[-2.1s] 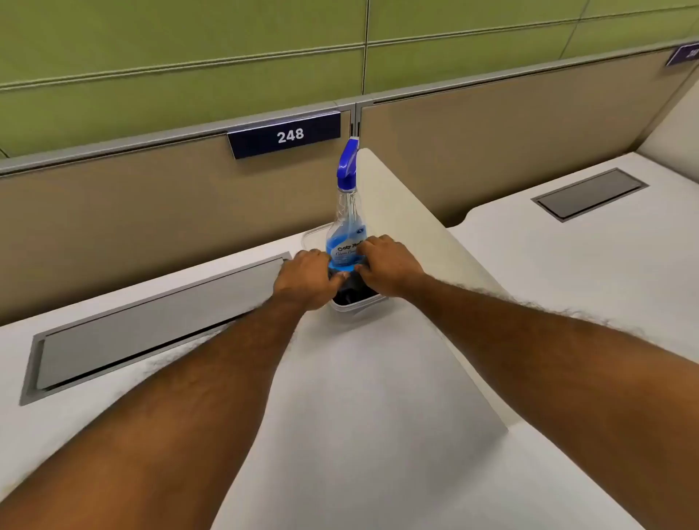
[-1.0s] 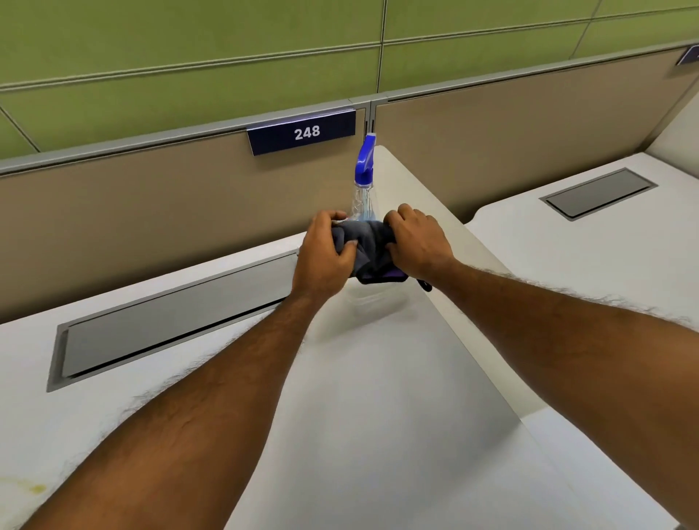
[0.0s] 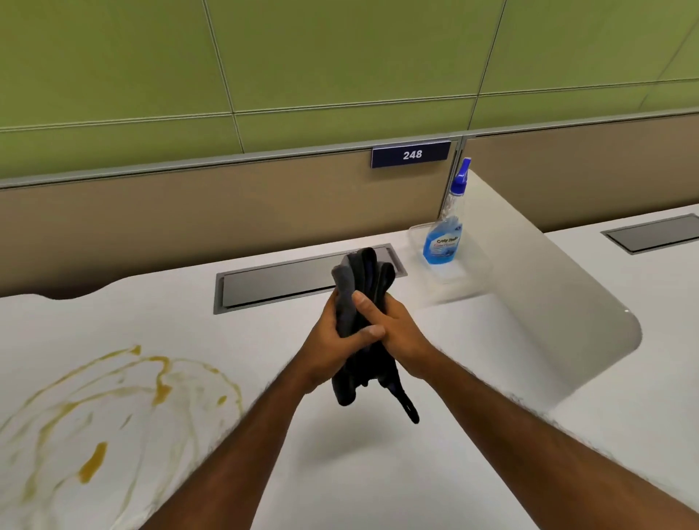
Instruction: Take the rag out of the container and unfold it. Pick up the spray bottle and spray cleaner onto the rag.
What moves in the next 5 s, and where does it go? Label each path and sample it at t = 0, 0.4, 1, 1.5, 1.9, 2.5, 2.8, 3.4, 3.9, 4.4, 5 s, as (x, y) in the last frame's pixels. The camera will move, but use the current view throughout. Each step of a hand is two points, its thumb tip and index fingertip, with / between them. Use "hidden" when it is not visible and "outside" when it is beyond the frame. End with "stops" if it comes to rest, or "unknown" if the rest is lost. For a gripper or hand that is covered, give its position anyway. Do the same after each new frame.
dark gray rag: (364, 322) (333, 333) (333, 309) (343, 294) (346, 277) (328, 283) (321, 294) (300, 320) stops
blue spray bottle: (449, 221) (449, 221) (449, 221) (447, 221) (448, 219) (447, 211) (439, 296) (418, 413) (419, 409) (426, 392) (439, 391)
left hand: (381, 322)/(364, 287) (294, 311)/(314, 309) (317, 309)/(327, 298) (328, 294)/(340, 283) (334, 281)/(336, 276) (311, 280)/(321, 269) (304, 292)/(314, 282) (273, 306)/(292, 307) stops
right hand: (357, 291)/(348, 290) (357, 308)/(359, 297) (421, 262)/(433, 256) (435, 202)/(462, 190) (439, 197)/(452, 190) (440, 175)/(451, 163) (427, 242)/(433, 239) (368, 368)/(358, 361) (371, 360)/(358, 347) (377, 352)/(377, 346) (391, 355)/(383, 347)

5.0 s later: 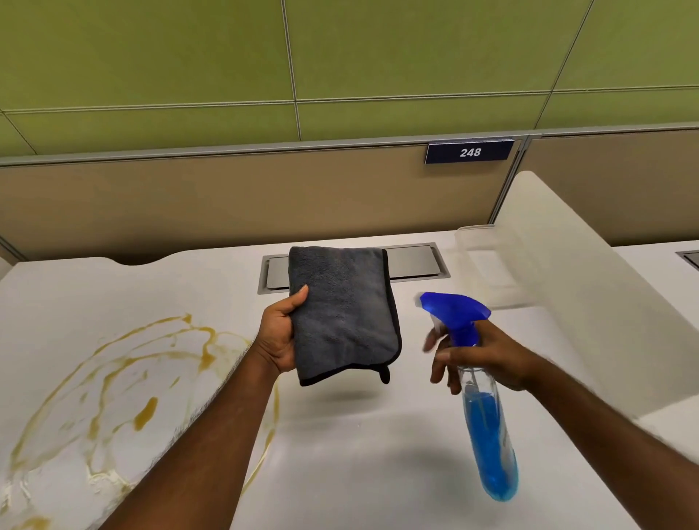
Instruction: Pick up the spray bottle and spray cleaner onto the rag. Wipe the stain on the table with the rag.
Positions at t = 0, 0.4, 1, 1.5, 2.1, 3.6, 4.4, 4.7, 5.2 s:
dark gray rag: (343, 311) (350, 312) (371, 323) (372, 332) (316, 398) (241, 458) (233, 417) (226, 454) (189, 453)
blue spray bottle: (481, 399) (500, 341) (526, 320) (527, 320) (536, 330) stops
left hand: (318, 291)/(338, 294) (320, 291)/(339, 292) (346, 300)/(363, 301) (350, 311)/(358, 312) (278, 367)/(304, 370) outside outside/(14, 419) outside/(13, 425) outside/(14, 425)
right hand: (437, 355)/(427, 346) (493, 303)/(482, 275) (532, 283)/(547, 264) (519, 290)/(557, 273) (361, 368)/(338, 381) (227, 520)/(220, 476) (175, 412)/(228, 373) (180, 458)/(220, 428) (148, 468)/(174, 418)

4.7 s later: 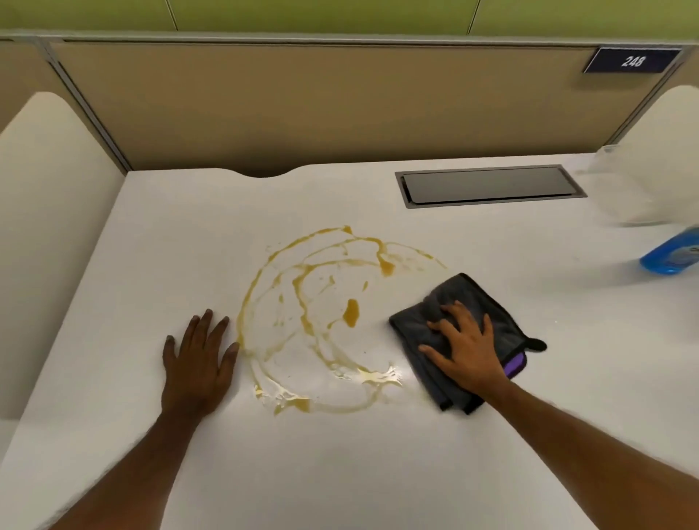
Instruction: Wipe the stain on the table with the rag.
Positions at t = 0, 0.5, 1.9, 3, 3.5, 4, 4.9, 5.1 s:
dark gray rag: (460, 341) (425, 341) (359, 412) (335, 379) (327, 345) (315, 339) (317, 379) (307, 323)
left hand: (231, 346)/(223, 323) (232, 347)/(224, 323) (251, 415)/(232, 382) (225, 418)/(210, 383) (225, 417)/(210, 382) (223, 417)/(209, 377) (223, 380)/(208, 344) (223, 380)/(209, 341)
right hand: (422, 345)/(430, 324) (389, 354)/(391, 314) (313, 442)/(315, 388) (291, 400)/(295, 354) (283, 367)/(289, 325) (271, 360)/(281, 317) (261, 410)/(271, 354) (259, 342)/(270, 303)

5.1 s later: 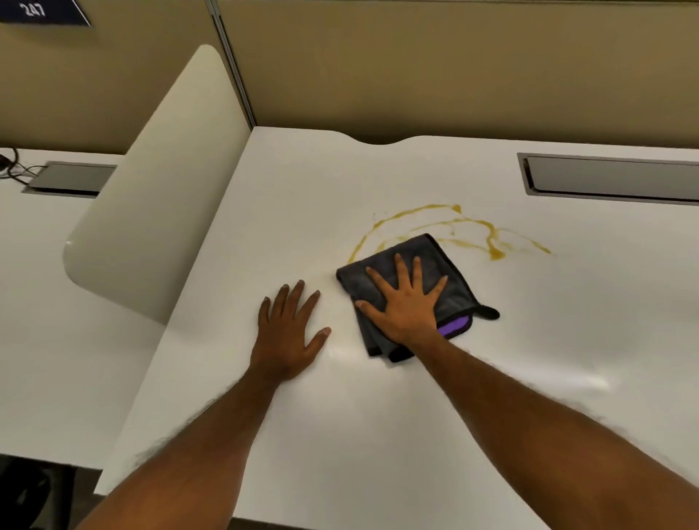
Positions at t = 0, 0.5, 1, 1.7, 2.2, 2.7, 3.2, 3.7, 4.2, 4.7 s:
dark gray rag: (406, 295) (394, 269) (390, 254) (427, 256) (421, 222) (406, 224) (446, 235) (451, 234) (447, 269) (494, 295)
left hand: (323, 331)/(314, 294) (320, 308)/(308, 272) (320, 278)/(316, 246) (318, 275)/(314, 248) (318, 274)/(316, 247) (320, 276)/(314, 249) (367, 264)/(362, 236) (367, 264)/(363, 237) (366, 263)/(363, 237) (399, 267)/(397, 240)
right hand: (360, 304)/(372, 270) (351, 276)/(363, 246) (346, 263)/(360, 233) (384, 263)/(399, 233) (382, 232)/(392, 206) (365, 237)/(378, 209) (404, 246)/(418, 217) (411, 247)/(422, 215) (405, 282)/(415, 246) (447, 310)/(459, 270)

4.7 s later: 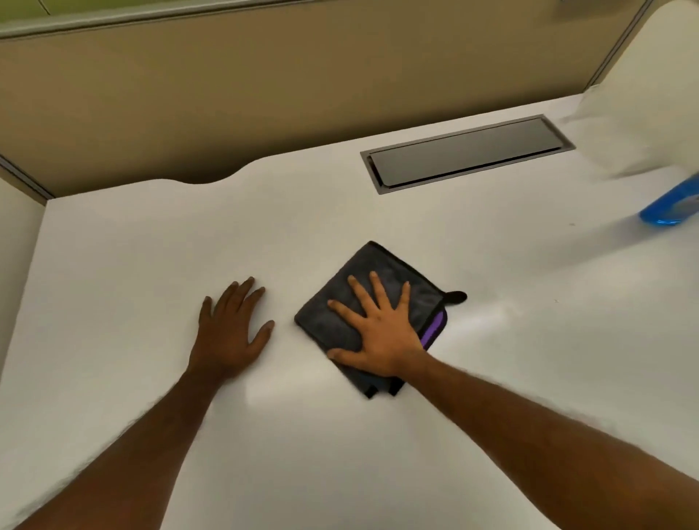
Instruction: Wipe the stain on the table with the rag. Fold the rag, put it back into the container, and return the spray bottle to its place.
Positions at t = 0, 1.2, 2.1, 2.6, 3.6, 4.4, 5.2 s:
dark gray rag: (372, 317) (545, 360) (559, 400) (567, 302) (394, 280) (411, 272) (504, 215)
left hand: (267, 322)/(260, 289) (349, 322)/(332, 285) (347, 351)/(331, 315) (369, 333)/(347, 300) (359, 278)/(330, 272) (376, 259)/(378, 251) (450, 166)/(441, 176)
right hand: (330, 353)/(333, 301) (487, 364)/(510, 320) (495, 403)/(529, 349) (510, 306)/(537, 261) (351, 309)/(361, 256) (434, 265)/(441, 236) (562, 183)/(552, 186)

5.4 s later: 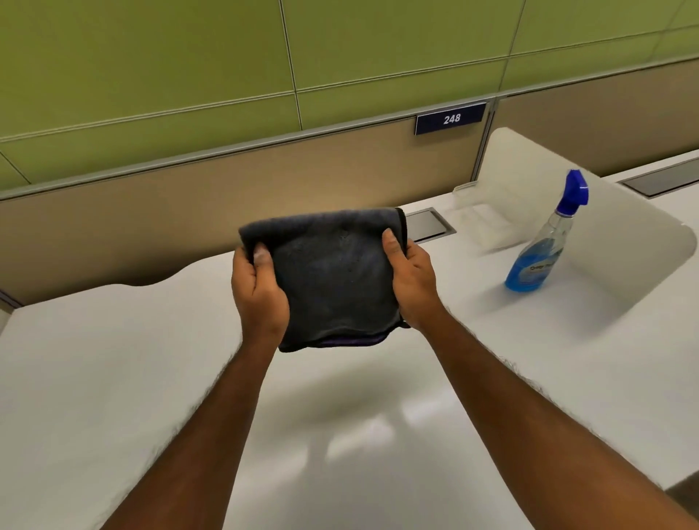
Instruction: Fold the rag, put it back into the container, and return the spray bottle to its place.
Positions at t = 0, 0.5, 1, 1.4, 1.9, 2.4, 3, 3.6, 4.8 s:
dark gray rag: (331, 280) (359, 253) (376, 274) (412, 240) (464, 228) (484, 219) (534, 117) (508, 182) (494, 216)
left hand: (259, 244)/(272, 236) (339, 198)/(351, 217) (345, 230)/(367, 235) (362, 219)/(389, 234) (429, 206)/(429, 218) (440, 210)/(448, 217) (497, 107)/(502, 123) (493, 176)/(475, 191) (503, 206)/(472, 201)
right hand: (386, 230)/(376, 239) (375, 182)/(354, 207) (371, 226)/(386, 231) (458, 231)/(447, 245) (503, 230)/(507, 217) (530, 206)/(536, 192) (575, 102)/(575, 91) (536, 172)/(535, 154) (505, 220)/(505, 218)

